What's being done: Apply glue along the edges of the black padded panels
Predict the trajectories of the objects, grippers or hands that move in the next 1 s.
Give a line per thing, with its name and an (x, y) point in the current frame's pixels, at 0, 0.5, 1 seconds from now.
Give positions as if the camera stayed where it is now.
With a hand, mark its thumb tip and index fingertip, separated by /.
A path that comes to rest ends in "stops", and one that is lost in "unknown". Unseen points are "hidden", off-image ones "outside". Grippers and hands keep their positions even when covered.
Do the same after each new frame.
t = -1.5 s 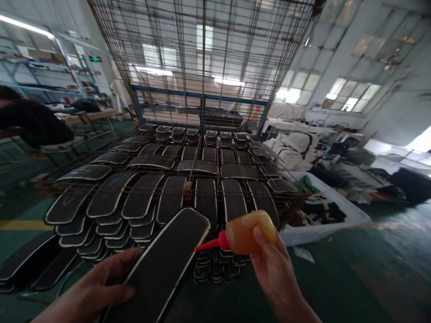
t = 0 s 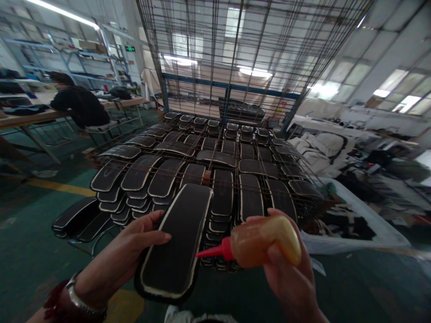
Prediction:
black padded panel: (176, 240) (181, 241) (201, 239)
glue bottle with red nozzle: (259, 242) (250, 227) (259, 199)
left hand: (180, 237)/(182, 213) (180, 239)/(184, 216) (192, 249)/(197, 227)
right hand: (271, 243)/(272, 213) (260, 218)/(255, 206) (267, 194)/(272, 189)

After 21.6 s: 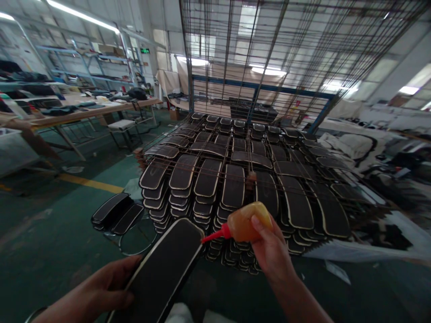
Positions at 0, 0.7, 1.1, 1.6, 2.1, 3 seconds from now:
black padded panel: hidden (164, 281) (163, 287) (159, 280) (160, 278) (171, 257)
glue bottle with red nozzle: (246, 223) (241, 233) (236, 253) (229, 291) (232, 235) (224, 218)
right hand: (254, 215)/(255, 208) (249, 227)/(252, 214) (242, 249)/(244, 223) (241, 297)/(241, 246) (238, 230)/(241, 214) (228, 209)/(224, 207)

